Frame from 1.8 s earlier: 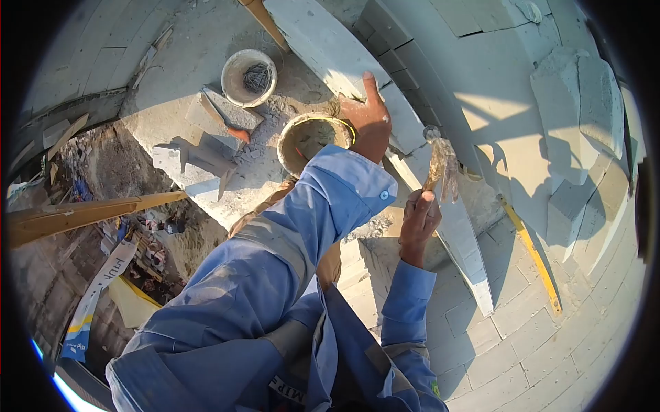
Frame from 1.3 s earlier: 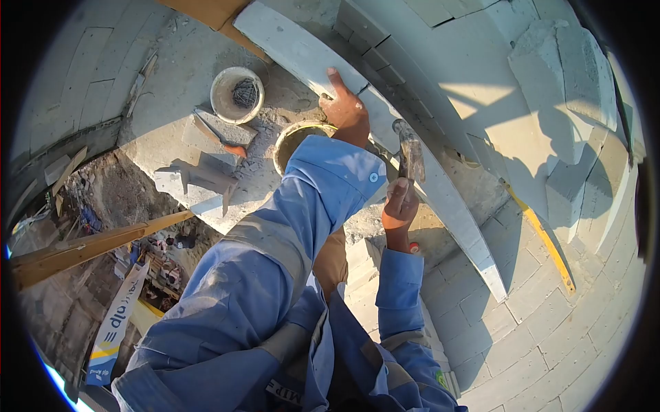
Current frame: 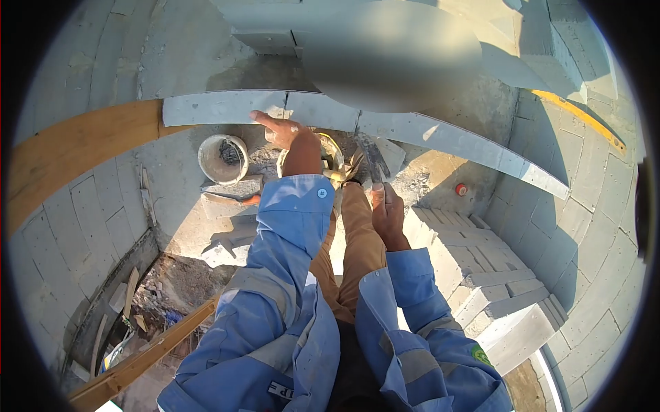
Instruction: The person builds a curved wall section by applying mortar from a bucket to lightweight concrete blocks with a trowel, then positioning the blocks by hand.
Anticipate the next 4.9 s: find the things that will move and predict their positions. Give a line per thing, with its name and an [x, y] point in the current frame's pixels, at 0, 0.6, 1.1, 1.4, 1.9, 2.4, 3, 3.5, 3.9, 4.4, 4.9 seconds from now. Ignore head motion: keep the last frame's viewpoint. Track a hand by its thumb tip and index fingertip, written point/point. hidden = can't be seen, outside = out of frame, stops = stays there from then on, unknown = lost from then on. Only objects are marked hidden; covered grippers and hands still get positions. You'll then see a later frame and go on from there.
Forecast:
claw hammer: [376, 167] [370, 143] [364, 149] [363, 141] [379, 133] [362, 122] [429, 149] [389, 114] [254, 49] [216, 75] [212, 80]
left hand: [251, 110]/[276, 124] [271, 100]/[299, 109] [273, 97]/[302, 118] [273, 97]/[300, 118] [296, 100]/[281, 130] [299, 101]/[300, 122] [217, 115]/[227, 131] [187, 120]/[210, 120] [185, 122]/[211, 126] [189, 128]/[215, 126] [188, 127]/[216, 125]
right hand: [374, 186]/[373, 195] [381, 165]/[388, 163] [377, 167]/[385, 170] [374, 161]/[382, 166] [384, 158]/[380, 175] [367, 144]/[373, 160] [434, 169]/[438, 181] [398, 133]/[403, 139] [269, 54]/[275, 61] [219, 72]/[230, 81] [214, 74]/[226, 84]

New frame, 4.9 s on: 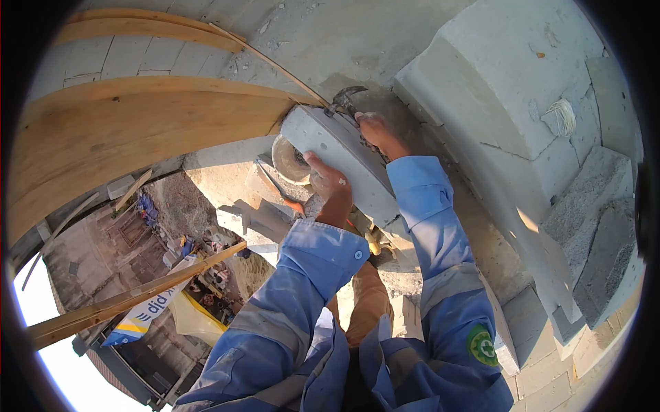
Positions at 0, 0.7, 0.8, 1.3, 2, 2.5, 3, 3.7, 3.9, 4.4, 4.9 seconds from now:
claw hammer: [352, 114] [338, 115] [323, 127] [317, 145] [513, 110] hidden hidden hidden hidden hidden hidden
machete with reddish handle: [277, 190] [277, 190] [277, 190] [277, 190] [277, 190] [277, 190] [272, 194] [361, 316] [362, 328] [349, 337] [404, 363]
mortar bucket with yellow handle: [365, 229] [365, 229] [365, 229] [365, 229] [365, 229] [365, 229] [365, 229] [365, 229] [368, 244] [389, 302] [390, 305]
left hand: [303, 153]/[325, 159] [304, 154]/[327, 152] [303, 155]/[329, 152] [312, 151]/[331, 154] [307, 153]/[329, 159] [311, 233]/[314, 222] [288, 265]/[284, 267] [371, 214]/[374, 194] [368, 242]/[369, 229] [381, 329]/[377, 314] [385, 335]/[387, 324]
right hand: [358, 113]/[360, 129] [350, 148]/[356, 127] [341, 157]/[344, 134] [331, 161]/[339, 146] [497, 161]/[518, 137] [322, 265]/[326, 260] [288, 214]/[290, 208] [345, 331]/[347, 338] [344, 335]/[342, 341] [337, 345]/[337, 347] [376, 366]/[375, 364]

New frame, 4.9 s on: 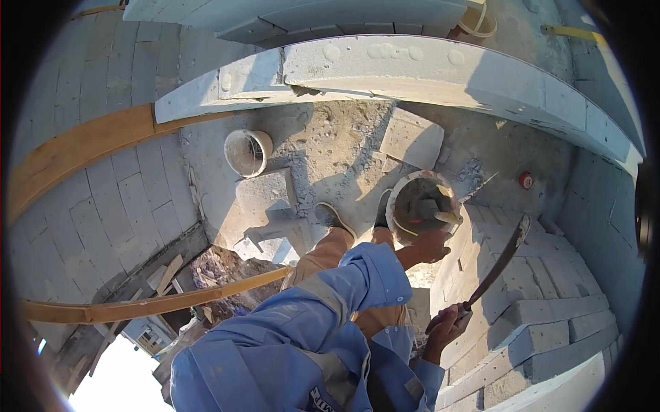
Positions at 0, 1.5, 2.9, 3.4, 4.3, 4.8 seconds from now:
machete with reddish handle: [493, 273] [283, 79] [284, 95] [267, 86] [243, 87] [272, 76]
left hand: [449, 254]/[444, 239] [186, 71]/[187, 67] [187, 69]/[190, 69] [188, 71]/[191, 73] stops
right hand: [456, 306]/[455, 304] [303, 125]/[287, 141] [306, 126]/[289, 139] [288, 125]/[272, 142] [269, 125]/[256, 143] [285, 128]/[265, 137]

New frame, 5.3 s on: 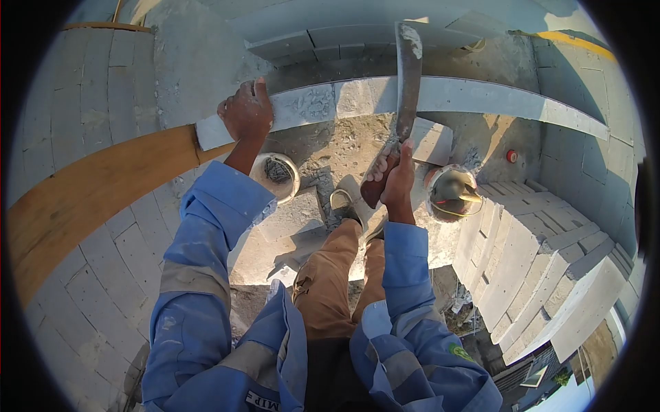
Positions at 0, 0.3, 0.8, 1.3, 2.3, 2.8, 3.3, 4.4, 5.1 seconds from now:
machete with reddish handle: [406, 103] [393, 103] [405, 113] [315, 110] [318, 113] [356, 106] [308, 110] [346, 106] [344, 103]
left hand: [261, 81]/[252, 87] [260, 81]/[251, 86] [260, 81]/[251, 88] [242, 81]/[240, 78] [246, 96]/[238, 87] stops
right hand: [409, 143]/[384, 155] [411, 146]/[386, 158] [399, 160]/[376, 170] [315, 174]/[331, 161] [341, 165]/[358, 156] [343, 163]/[360, 158] [339, 166]/[353, 153] [346, 170]/[361, 158] [339, 165]/[356, 151]

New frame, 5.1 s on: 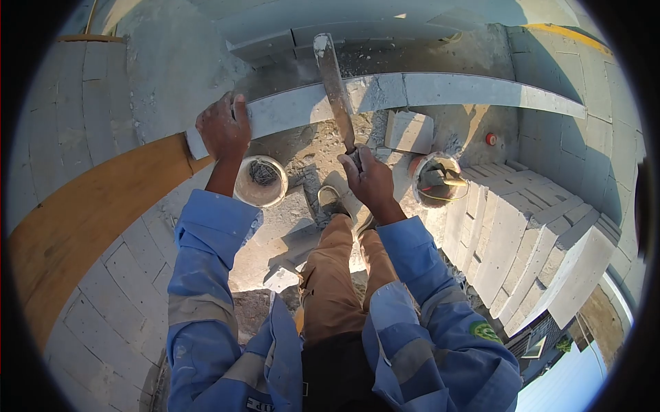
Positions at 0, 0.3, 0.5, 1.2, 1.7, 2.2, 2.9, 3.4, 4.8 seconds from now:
machete with reddish handle: [338, 101] [362, 93] [307, 109] [345, 94] [317, 101] [337, 96] [330, 102] [356, 99] [358, 97]
left hand: [239, 99]/[229, 94] [239, 98]/[230, 93] [239, 99]/[231, 94] [236, 101]/[229, 93] [236, 100]/[229, 92] [236, 100]/[230, 94] [237, 99]/[231, 93] [237, 101]/[230, 94] [230, 104]/[218, 88]
right hand: [338, 163]/[353, 148] [354, 152]/[369, 148] [331, 166]/[345, 156] [348, 153]/[361, 147] [340, 158]/[354, 150] [360, 154]/[374, 148] [358, 156]/[374, 151] [361, 155]/[376, 152] [364, 157]/[378, 154]

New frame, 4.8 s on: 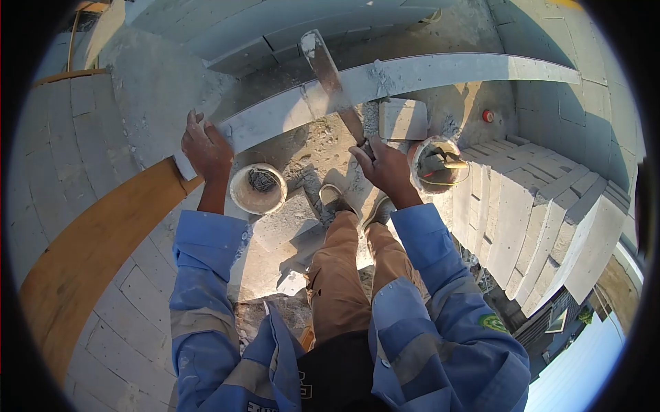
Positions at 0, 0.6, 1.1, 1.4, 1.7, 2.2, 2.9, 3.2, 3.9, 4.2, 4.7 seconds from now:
machete with reddish handle: [336, 95] [327, 98] [257, 138] [449, 83] [303, 117] [346, 94] [406, 77] [256, 135] [265, 132] [347, 111] [442, 103]
right hand: [350, 155]/[366, 149] [353, 154]/[370, 151] [305, 172]/[320, 160] [444, 124]/[451, 131] [349, 161]/[366, 151] [374, 154]/[384, 146] [400, 140]/[415, 139] [305, 176]/[318, 162] [313, 177]/[328, 163] [364, 174]/[376, 160] [433, 148]/[444, 151]

